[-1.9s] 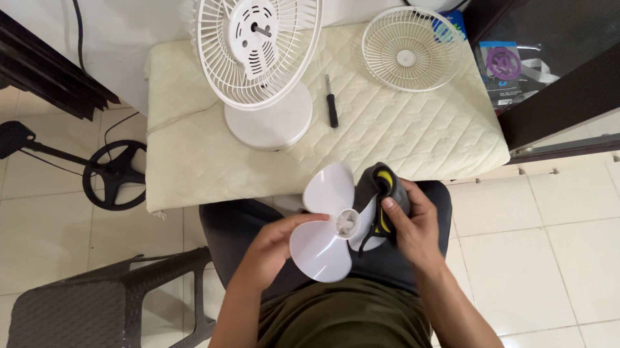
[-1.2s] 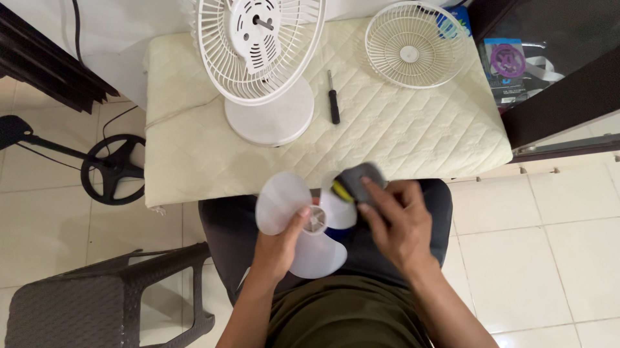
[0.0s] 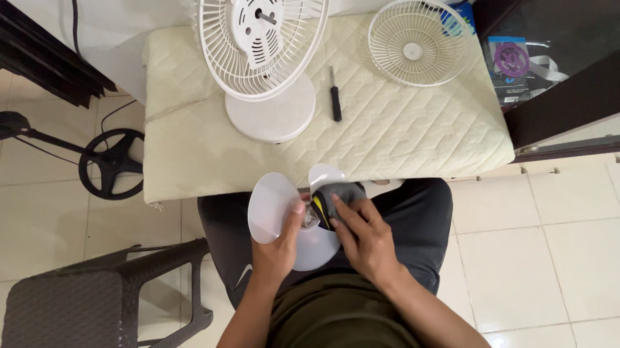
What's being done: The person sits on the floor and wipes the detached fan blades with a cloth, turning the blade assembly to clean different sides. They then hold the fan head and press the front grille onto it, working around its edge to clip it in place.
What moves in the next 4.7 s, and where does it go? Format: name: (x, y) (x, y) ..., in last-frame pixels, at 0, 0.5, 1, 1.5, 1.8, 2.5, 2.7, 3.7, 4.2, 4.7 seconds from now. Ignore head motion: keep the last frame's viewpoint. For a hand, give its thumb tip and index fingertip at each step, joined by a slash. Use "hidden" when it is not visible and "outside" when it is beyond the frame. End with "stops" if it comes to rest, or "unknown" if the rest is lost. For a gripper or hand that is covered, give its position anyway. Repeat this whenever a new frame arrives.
white three-blade fan propeller: (306, 217) (306, 218) (307, 217) (301, 219) (309, 232) (305, 221) (296, 222) (300, 222) (318, 232) (304, 227)
grey and yellow cloth: (336, 203) (337, 203) (336, 203) (333, 206) (333, 194) (335, 196) (330, 204) (333, 199) (343, 188) (368, 180)
left hand: (300, 204)/(304, 198) (299, 205)/(305, 200) (302, 208)/(306, 201) (292, 209)/(299, 202) (313, 229)/(312, 232) (298, 215)/(299, 200) (294, 215)/(297, 203) (292, 211)/(299, 206) (315, 222)/(319, 217) (298, 215)/(302, 207)
right hand: (334, 217)/(336, 194) (334, 222)/(334, 199) (335, 219)/(334, 197) (330, 222)/(329, 200) (336, 214)/(333, 193) (333, 212)/(335, 189) (330, 219)/(330, 196) (335, 214)/(335, 192) (342, 202)/(344, 178) (374, 177)/(377, 161)

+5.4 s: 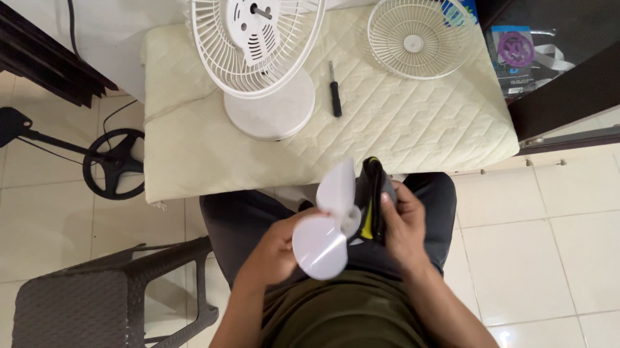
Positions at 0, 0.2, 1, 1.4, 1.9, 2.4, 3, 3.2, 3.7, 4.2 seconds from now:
white three-blade fan propeller: (342, 220) (340, 228) (330, 220) (325, 222) (329, 227) (319, 219) (303, 210) (296, 210) (312, 223) (315, 219)
grey and yellow cloth: (373, 197) (371, 199) (362, 182) (356, 191) (359, 187) (352, 194) (342, 205) (366, 184) (365, 183) (361, 211)
left hand: (318, 244)/(327, 216) (281, 224)/(315, 213) (329, 218)/(329, 206) (326, 220)/(323, 208) (330, 225)/(326, 220) (319, 217)/(316, 208) (298, 205)/(296, 194) (290, 203)/(291, 197) (310, 219)/(310, 207) (311, 207)/(308, 208)
right hand: (380, 193)/(371, 181) (374, 199)/(374, 187) (363, 190)/(368, 170) (354, 202)/(357, 180) (362, 193)/(363, 173) (350, 204)/(353, 181) (343, 214)/(343, 196) (373, 186)/(376, 168) (369, 184)/(372, 166) (364, 206)/(352, 193)

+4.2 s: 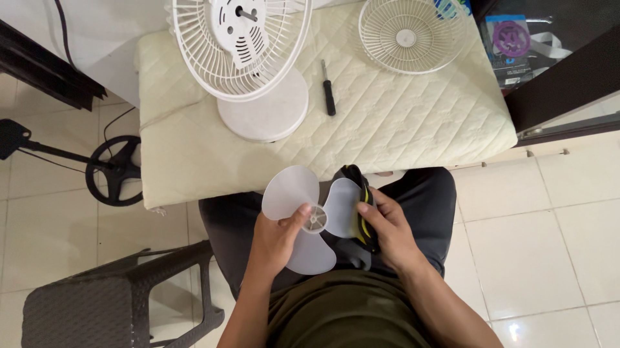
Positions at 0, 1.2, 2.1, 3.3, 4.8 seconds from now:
white three-blade fan propeller: (314, 218) (305, 201) (327, 206) (319, 213) (314, 213)
grey and yellow cloth: (359, 209) (388, 182) (356, 179) (346, 196) (332, 219)
left hand: (309, 207)/(307, 208) (301, 206)/(299, 198) (329, 207)/(326, 194) (321, 212)/(324, 195) (315, 215)/(318, 197)
right hand: (362, 203)/(350, 191) (405, 181)/(397, 163) (360, 192)/(356, 169) (356, 219)/(342, 200) (351, 228)/(338, 203)

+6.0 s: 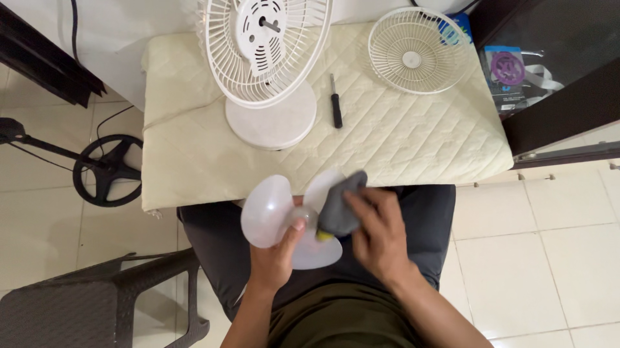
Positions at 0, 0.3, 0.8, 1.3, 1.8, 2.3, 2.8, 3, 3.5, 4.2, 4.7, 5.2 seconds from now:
white three-blade fan propeller: (302, 219) (311, 225) (310, 227) (310, 225) (315, 221) (317, 220) (315, 218) (306, 208) (305, 208) (311, 218) (310, 219) (311, 227)
grey and yellow cloth: (340, 206) (336, 216) (337, 212) (337, 208) (341, 195) (340, 192) (340, 189) (330, 205) (328, 208) (335, 207) (335, 204) (332, 213)
left hand: (300, 221)/(301, 205) (311, 230)/(314, 210) (309, 231)/(311, 211) (308, 229)/(312, 209) (319, 222)/(321, 206) (324, 222)/(322, 205) (320, 220)/(320, 206) (308, 209)/(306, 196) (306, 210)/(306, 197) (312, 223)/(315, 205) (317, 222)/(314, 202) (323, 231)/(316, 210)
right hand: (357, 220)/(347, 191) (359, 229)/(342, 201) (350, 221)/(335, 200) (353, 217)/(334, 196) (356, 211)/(343, 185) (353, 209)/(343, 184) (355, 207)/(341, 181) (344, 223)/(327, 197) (343, 226)/(327, 199) (351, 220)/(335, 197) (362, 218)/(344, 191) (349, 224)/(333, 200)

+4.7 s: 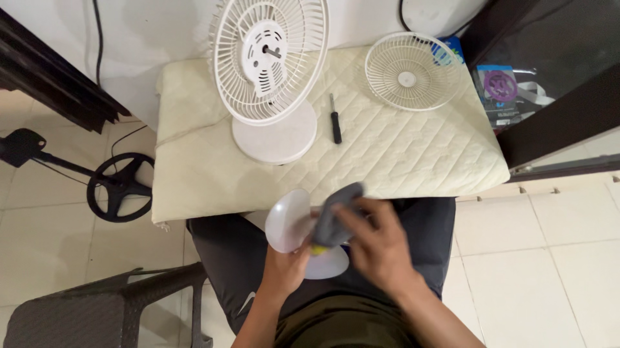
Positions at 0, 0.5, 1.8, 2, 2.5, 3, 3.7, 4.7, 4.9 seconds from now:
white three-blade fan propeller: (312, 232) (313, 239) (302, 230) (290, 229) (334, 223) (328, 235) (327, 232) (319, 228) (317, 225)
grey and yellow cloth: (336, 217) (333, 225) (329, 238) (357, 210) (381, 214) (407, 201) (337, 238) (350, 222) (351, 224)
left hand: (318, 234)/(316, 215) (325, 243)/(318, 223) (301, 231)/(301, 216) (286, 228)/(290, 211) (328, 263)/(318, 217) (323, 234)/(327, 232) (323, 238)/(327, 231) (320, 233)/(318, 232) (316, 231)/(317, 226)
right hand: (362, 230)/(344, 203) (351, 237)/(334, 213) (350, 252)/(333, 226) (365, 228)/(359, 203) (372, 221)/(372, 213) (403, 209)/(412, 185) (360, 254)/(341, 226) (361, 241)/(354, 210) (360, 246)/(353, 214)

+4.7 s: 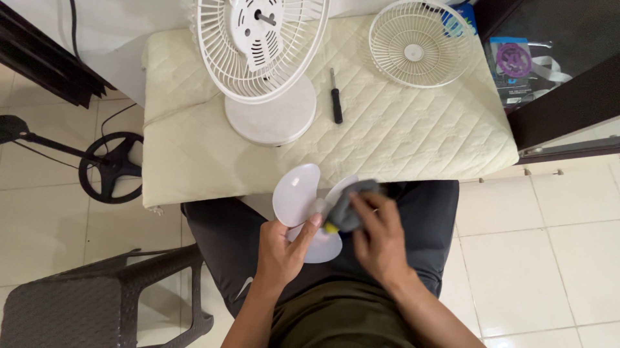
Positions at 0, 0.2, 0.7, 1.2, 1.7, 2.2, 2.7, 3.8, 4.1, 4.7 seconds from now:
white three-blade fan propeller: (318, 212) (315, 209) (309, 202) (319, 206) (310, 208) (312, 209) (330, 215) (312, 210) (308, 206) (295, 205)
grey and yellow cloth: (350, 205) (350, 207) (370, 195) (338, 210) (324, 223) (338, 203) (383, 197) (323, 217) (336, 208) (404, 153)
left hand: (319, 217)/(316, 215) (315, 215)/(316, 210) (303, 207)/(305, 206) (314, 216)/(317, 216) (305, 215)/(308, 211) (309, 217)/(310, 213) (318, 228)/(301, 184) (311, 214)/(309, 209) (308, 208)/(308, 206) (287, 206)/(291, 202)
right hand: (361, 225)/(354, 194) (360, 229)/(353, 197) (373, 216)/(372, 186) (354, 233)/(340, 199) (342, 244)/(323, 212) (352, 220)/(340, 188) (368, 203)/(371, 196) (347, 236)/(322, 204) (354, 229)/(332, 201) (412, 169)/(414, 133)

